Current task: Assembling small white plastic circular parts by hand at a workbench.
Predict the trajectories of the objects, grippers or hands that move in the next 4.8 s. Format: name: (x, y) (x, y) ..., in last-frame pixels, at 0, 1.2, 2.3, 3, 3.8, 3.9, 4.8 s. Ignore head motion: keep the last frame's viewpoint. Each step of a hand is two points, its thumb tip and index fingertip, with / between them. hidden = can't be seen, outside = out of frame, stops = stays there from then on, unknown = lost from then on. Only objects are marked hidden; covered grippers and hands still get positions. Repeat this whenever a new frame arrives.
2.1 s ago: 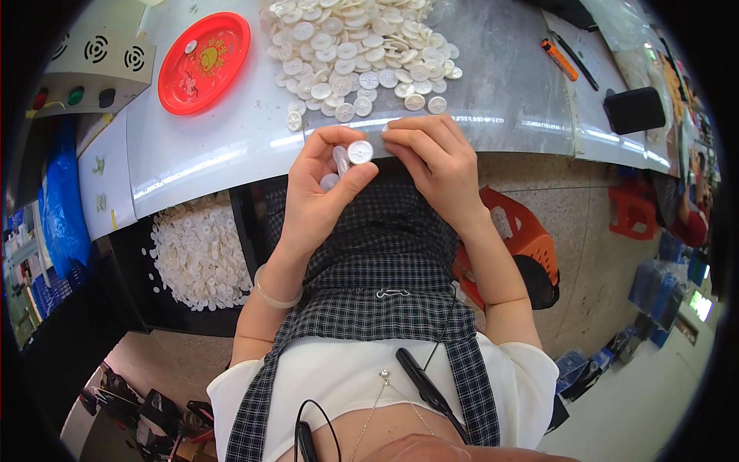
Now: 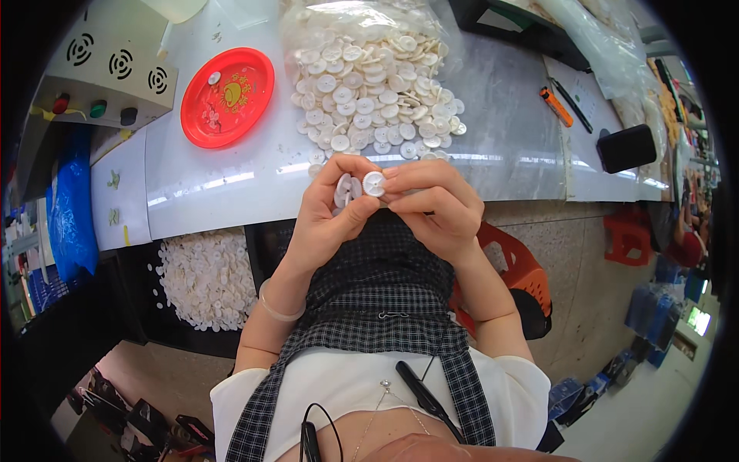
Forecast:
bunch of white plastic discs: (346, 191) (312, 181) (320, 34) (304, 190) hidden hidden (363, 266)
white plastic disc: (373, 184) (324, 170) (341, 33) (321, 164) (295, 164) (301, 168) (383, 249)
left hand: (376, 200)/(374, 176) (329, 183)/(329, 162) (339, 28)/(340, 33) (309, 169)/(324, 160) (304, 163)/(301, 159) (310, 165)/(309, 162) (390, 267)/(404, 236)
right hand: (386, 200)/(396, 200) (405, 125)/(409, 108) (394, 100)/(397, 88) (470, 192)/(473, 184) (457, 230)/(459, 217) (456, 227)/(458, 214) (441, 212)/(438, 200)

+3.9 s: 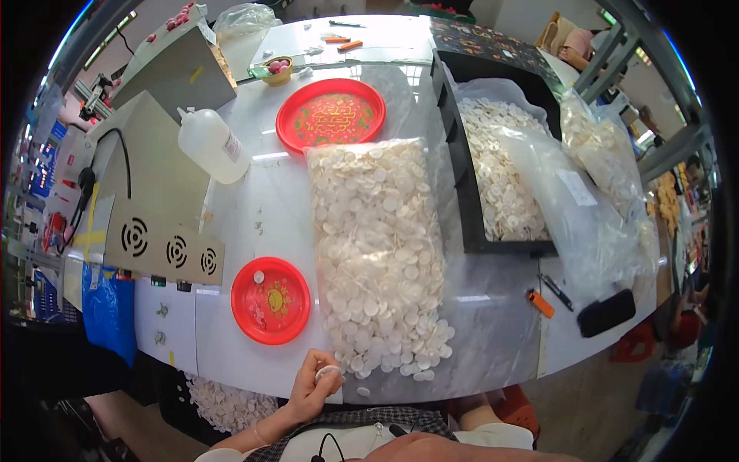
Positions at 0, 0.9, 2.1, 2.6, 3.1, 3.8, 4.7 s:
bunch of white plastic discs: hidden (364, 437) (376, 430) (372, 425) (351, 421) (333, 403) (324, 404)
white plastic disc: (328, 371) (378, 430) (388, 422) (383, 410) hidden hidden hidden
white plastic disc: hidden hidden hidden (395, 412) (358, 404) hidden hidden
left hand: (335, 370)/(333, 367) (382, 440)/(393, 423) (389, 433)/(404, 419) (379, 410)/(394, 401) (350, 411)/(367, 398) (366, 405)/(356, 389) (350, 405)/(337, 392)
right hand: (453, 371)/(456, 359) (425, 398)/(423, 392) (415, 365)/(424, 355) (399, 412)/(421, 399) (386, 389)/(389, 382) (364, 393)/(371, 381) (361, 383)/(363, 384)

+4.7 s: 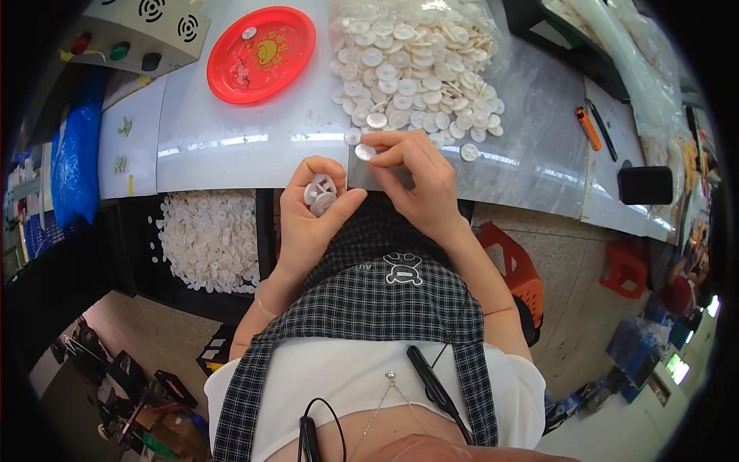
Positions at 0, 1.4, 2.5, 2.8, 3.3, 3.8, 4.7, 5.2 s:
bunch of white plastic discs: (320, 195) (345, 188) (348, 181) (344, 186) (342, 186) (361, 191) hidden hidden
white plastic disc: (352, 136) (384, 175) hidden hidden hidden hidden hidden hidden
white plastic disc: hidden hidden (384, 171) (376, 178) (369, 179) (362, 183) hidden hidden
white plastic disc: hidden hidden (389, 144) (388, 144) (400, 190) (395, 187) hidden hidden
left hand: (359, 197)/(341, 175) (385, 191)/(381, 163) (394, 191)/(381, 156) (388, 195)/(377, 168) (385, 197)/(372, 167) (405, 207)/(394, 175) (218, 225)/(196, 217) (285, 248)/(267, 209)
right hand: (377, 168)/(381, 163) (384, 190)/(400, 167) (397, 167)/(412, 142) (395, 162)/(404, 147) (405, 199)/(410, 183) (411, 175)/(424, 159) (430, 160)/(435, 154) (424, 163)/(430, 157)

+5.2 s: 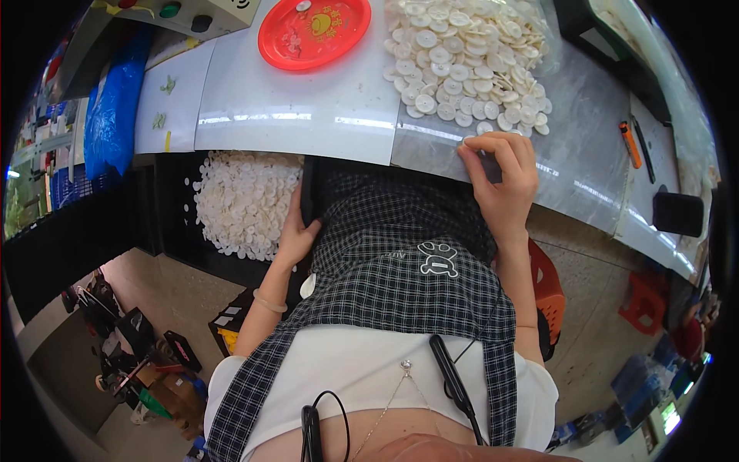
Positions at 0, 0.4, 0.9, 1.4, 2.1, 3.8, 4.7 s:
white plastic disc: hidden hidden (416, 170) (392, 159) (387, 157) hidden hidden
white plastic disc: hidden hidden hidden (436, 131) (404, 158) hidden hidden
left hand: (317, 223)/(304, 181) (326, 199)/(311, 171) (425, 191)/(424, 157) (407, 176)/(401, 142) (407, 175)/(406, 151) (411, 187)/(409, 150) (423, 183)/(414, 152)
right hand: (469, 152)/(476, 146) (470, 156)/(478, 147) (423, 185)/(433, 164) (443, 146)/(443, 135) (424, 168)/(428, 151) (424, 168)/(425, 148) (434, 139)/(441, 121)

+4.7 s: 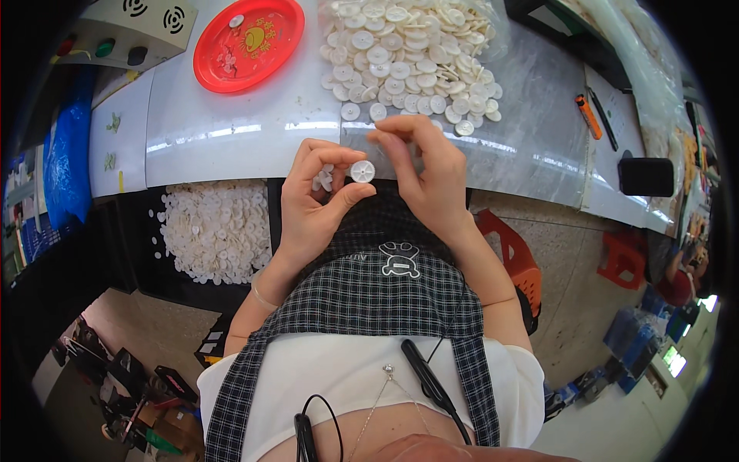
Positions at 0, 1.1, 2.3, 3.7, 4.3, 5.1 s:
bunch of white plastic discs: (323, 178) (333, 187) (364, 211) (376, 220) (376, 221) (372, 204)
white plastic disc: (378, 112) (339, 166) hidden hidden hidden hidden
white plastic disc: (350, 111) (350, 111) (379, 186) hidden hidden hidden
white plastic disc: hidden hidden (464, 128) (464, 128) (429, 144) (397, 198)
left hand: (374, 190)/(361, 160) (309, 159)/(357, 164) (360, 163)/(398, 191) (377, 172)/(398, 222) (374, 173)/(399, 215) (377, 190)/(401, 201)
right hand: (380, 143)/(385, 124) (365, 153)/(363, 105) (402, 166)/(411, 146) (443, 156)/(453, 142) (427, 158)/(434, 148) (410, 202)/(425, 163)

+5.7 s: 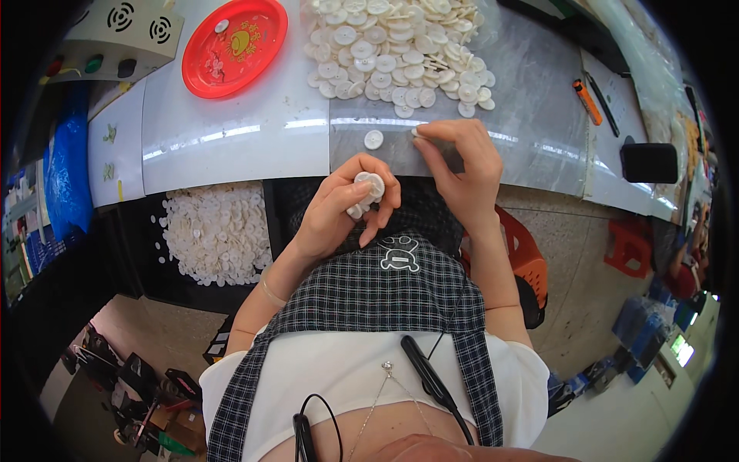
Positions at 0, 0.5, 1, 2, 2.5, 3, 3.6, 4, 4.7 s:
bunch of white plastic discs: (364, 196) (351, 180) (337, 167) (339, 172) (336, 175) (331, 177) (342, 170) (333, 171) (342, 175)
white plastic disc: (415, 132) (378, 172) (347, 159) hidden hidden hidden hidden hidden hidden
white plastic disc: hidden hidden hidden (400, 125) (395, 128) (395, 128) (379, 164) (365, 163) hidden
white plastic disc: hidden hidden hidden (381, 130) (381, 130) (381, 130) (381, 130) (379, 133) (378, 166)
left hand: (367, 171)/(390, 180) (380, 186)/(383, 163) (359, 170)/(359, 141) (366, 176)/(357, 157) (373, 184)/(378, 157) (368, 186)/(371, 156) (386, 184)/(374, 150) (376, 183)/(364, 152) (378, 179)/(378, 155)
right hand: (423, 143)/(425, 133) (400, 178)/(408, 175) (397, 154)/(397, 148) (412, 141)/(419, 132) (401, 152)/(409, 138) (396, 140)/(405, 129) (391, 153)/(404, 136) (386, 151)/(383, 137) (385, 174)/(390, 156)

